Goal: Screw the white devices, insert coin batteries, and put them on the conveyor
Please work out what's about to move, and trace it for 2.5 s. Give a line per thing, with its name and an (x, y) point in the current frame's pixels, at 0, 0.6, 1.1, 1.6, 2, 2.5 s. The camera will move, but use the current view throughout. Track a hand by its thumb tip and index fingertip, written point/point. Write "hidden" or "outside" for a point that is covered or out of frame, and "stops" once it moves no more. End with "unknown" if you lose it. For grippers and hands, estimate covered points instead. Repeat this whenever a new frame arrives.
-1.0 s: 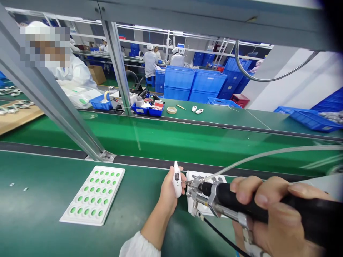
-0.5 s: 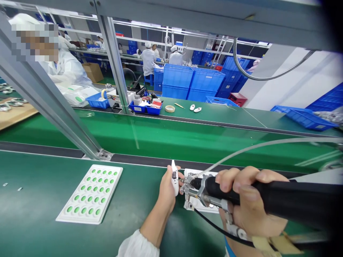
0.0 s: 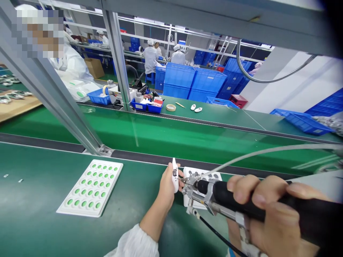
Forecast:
black electric screwdriver: (228, 196) (219, 191) (293, 213) outside stops
white handheld device: (175, 176) (176, 175) (175, 175) (178, 176) (179, 177) (182, 180)
silver coin battery: hidden hidden hidden hidden (207, 180) (185, 179)
left hand: (172, 161)/(179, 165) (171, 162)/(180, 166) (167, 160)/(180, 164) (171, 162)/(185, 166) (170, 161)/(185, 168) (173, 166)/(191, 172)
right hand: (276, 201)/(301, 198) (239, 188)/(261, 186) unknown

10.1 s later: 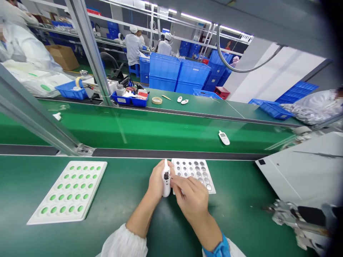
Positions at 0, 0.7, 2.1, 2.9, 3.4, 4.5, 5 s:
black electric screwdriver: (327, 220) (327, 220) (327, 220) (327, 220) (327, 220) (327, 220) (303, 217)
white handheld device: (166, 178) (165, 181) (167, 183) (170, 181) (186, 191) (198, 137) (198, 137)
white handheld device: (57, 117) (57, 117) (57, 117) (57, 117) (57, 117) (134, 129) (135, 130)
left hand: (167, 164)/(172, 167) (170, 166)/(175, 172) (170, 165)/(177, 169) (171, 168)/(180, 169) (178, 174)/(186, 166) (153, 124)/(148, 117) (142, 126)/(141, 127)
right hand: (177, 181)/(173, 182) (176, 183)/(170, 185) (176, 186)/(172, 188) (173, 186)/(171, 189) (175, 191)/(181, 183) (201, 180)/(204, 172) unknown

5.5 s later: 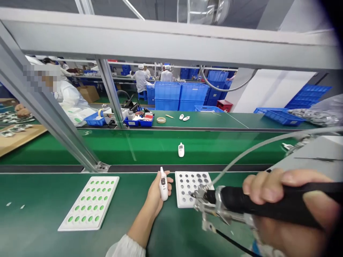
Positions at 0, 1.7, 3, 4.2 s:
black electric screwdriver: (241, 201) (213, 198) (333, 204) (333, 204)
white handheld device: (163, 184) (166, 183) (169, 184) (174, 188)
left hand: (162, 170)/(168, 172) (164, 170)/(172, 174) (167, 173)/(174, 174) (171, 178)/(184, 180)
right hand: (316, 192)/(287, 185) (232, 186)/(228, 181) unknown

